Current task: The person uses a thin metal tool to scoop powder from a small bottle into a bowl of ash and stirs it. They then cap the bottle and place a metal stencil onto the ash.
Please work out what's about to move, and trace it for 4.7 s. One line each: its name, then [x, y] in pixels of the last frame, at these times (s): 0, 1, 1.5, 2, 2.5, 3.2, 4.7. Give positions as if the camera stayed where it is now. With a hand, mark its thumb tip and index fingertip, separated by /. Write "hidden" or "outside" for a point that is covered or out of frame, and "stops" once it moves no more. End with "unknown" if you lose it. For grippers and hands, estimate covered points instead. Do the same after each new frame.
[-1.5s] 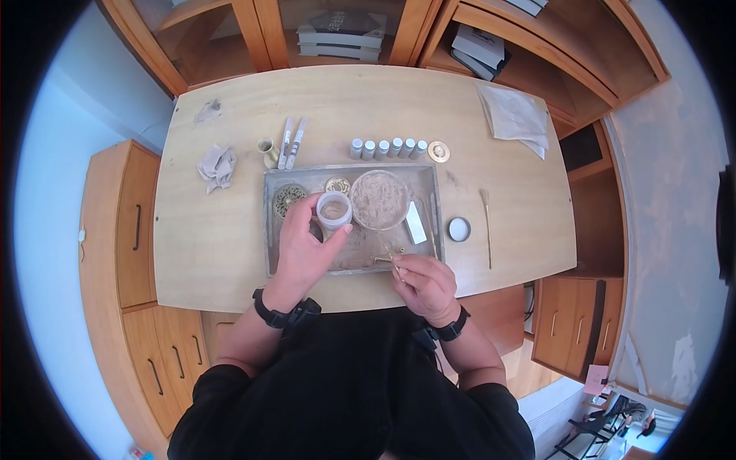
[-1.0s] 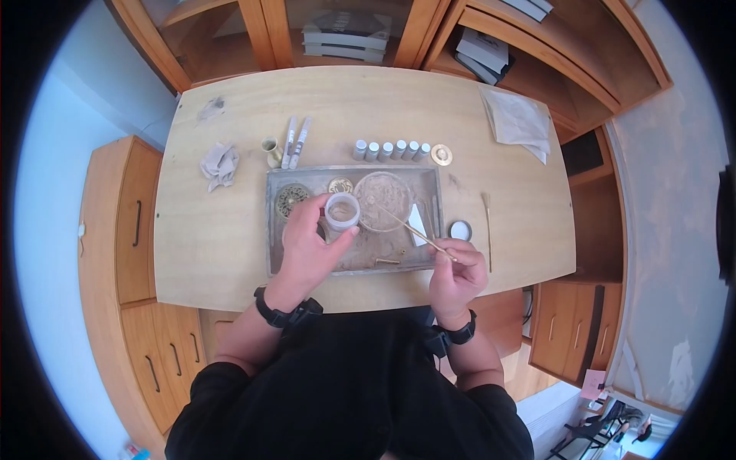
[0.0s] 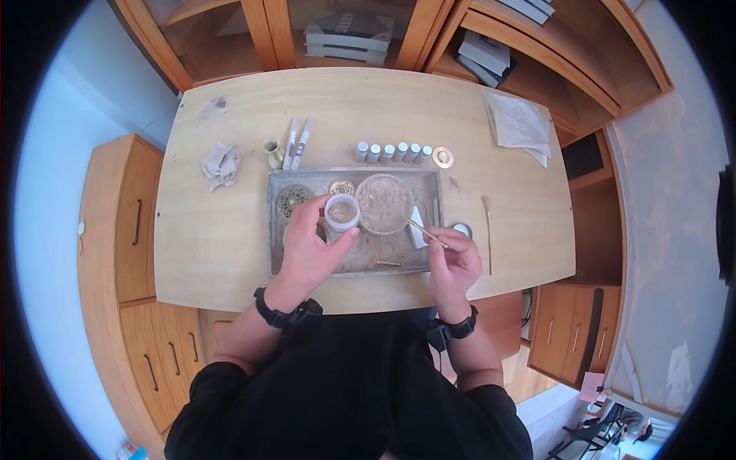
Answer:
thin long brass spoon: [412, 223] [421, 227] [395, 237] [415, 226] [420, 226] [403, 230] [428, 220]
right hand: [432, 243]/[440, 239] [449, 241]/[457, 241] [422, 259]/[431, 254] [440, 244]/[449, 240] [447, 238]/[452, 237] [435, 250]/[444, 245] [462, 232]/[467, 231]

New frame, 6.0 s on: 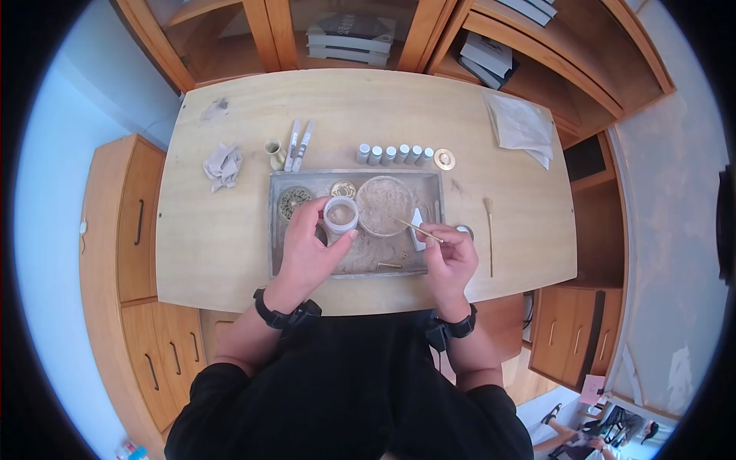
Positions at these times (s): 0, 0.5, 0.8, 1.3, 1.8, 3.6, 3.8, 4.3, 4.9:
thin long brass spoon: [414, 228] [421, 229] [426, 226] [406, 233] [420, 233] [426, 232] [429, 229] [423, 232] [421, 235]
right hand: [427, 238]/[434, 234] [439, 238]/[443, 236] [458, 240]/[464, 238] [436, 257]/[447, 251] [442, 242]/[447, 239] [458, 236]/[461, 233] [466, 236]/[470, 233] [452, 245]/[462, 241] [449, 240]/[453, 237]

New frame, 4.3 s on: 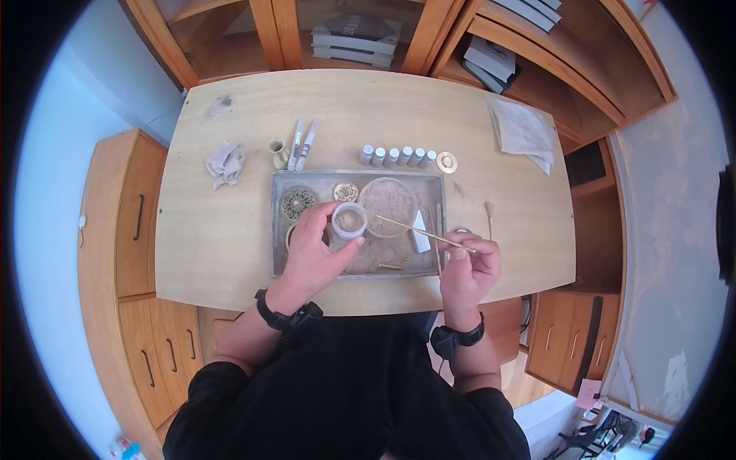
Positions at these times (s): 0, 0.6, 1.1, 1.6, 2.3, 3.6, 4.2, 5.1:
right hand: [454, 247]/[464, 244] [450, 242]/[455, 239] [460, 232]/[461, 230] [469, 239]/[475, 236] [473, 242]/[475, 237] [468, 233]/[470, 229] [458, 243]/[467, 240] [447, 231]/[448, 228]

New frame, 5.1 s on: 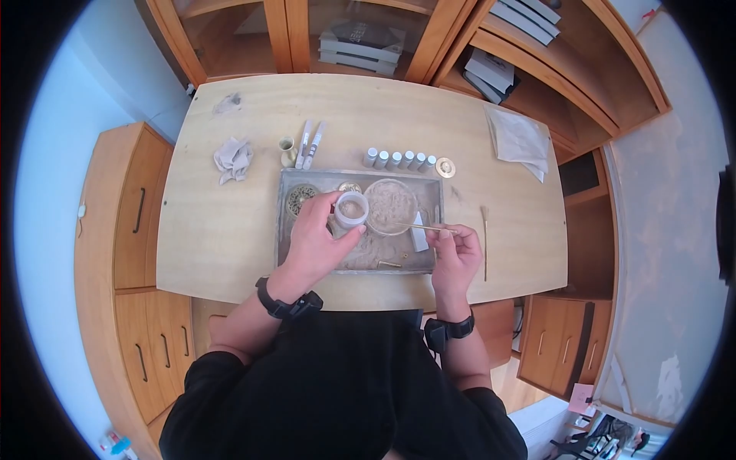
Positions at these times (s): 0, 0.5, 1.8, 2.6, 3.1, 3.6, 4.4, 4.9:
right hand: [445, 230]/[446, 228] [466, 230]/[469, 225] [460, 244]/[466, 240] [443, 227]/[445, 225] [461, 228]/[465, 225] [449, 241]/[457, 238] [446, 232]/[449, 228] [467, 228]/[470, 225]

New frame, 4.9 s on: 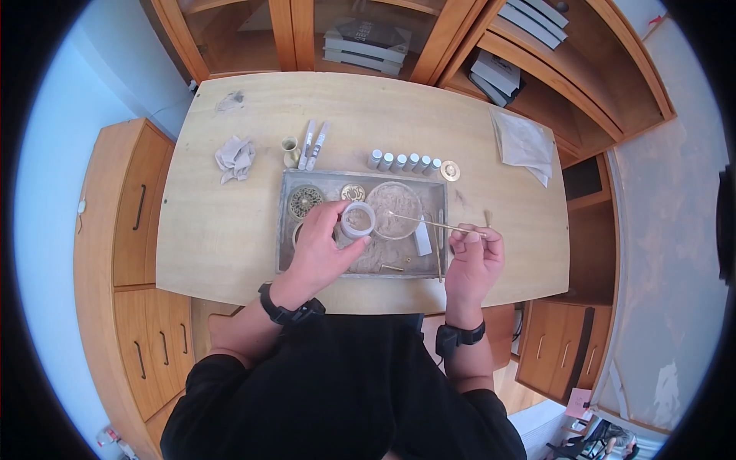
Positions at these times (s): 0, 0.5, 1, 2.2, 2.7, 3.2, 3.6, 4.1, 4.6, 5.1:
thin long brass spoon: [436, 224] [412, 234] [441, 232] [437, 226] [412, 233] [434, 217] [425, 221] [424, 229] [435, 225] [429, 225]
right hand: [472, 234]/[475, 231] [445, 247]/[454, 243] [469, 239]/[471, 234] [468, 234]/[470, 231] [444, 248]/[454, 244] [458, 229]/[462, 226] [454, 228]/[456, 226] [457, 241]/[463, 237] [467, 240]/[472, 236] [458, 234]/[462, 231]

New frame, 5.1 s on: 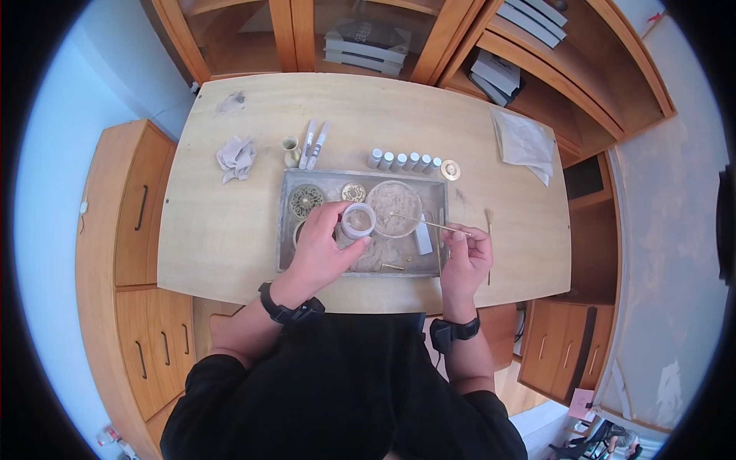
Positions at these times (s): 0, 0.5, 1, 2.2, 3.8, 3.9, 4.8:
thin long brass spoon: [429, 223] [444, 224] [427, 229] [433, 225] [434, 229] [434, 228] [424, 229]
right hand: [458, 232]/[462, 229] [481, 237]/[485, 234] [457, 244]/[467, 241] [460, 228]/[462, 226] [459, 233]/[462, 230] [460, 232]/[463, 229] [455, 243]/[463, 238]

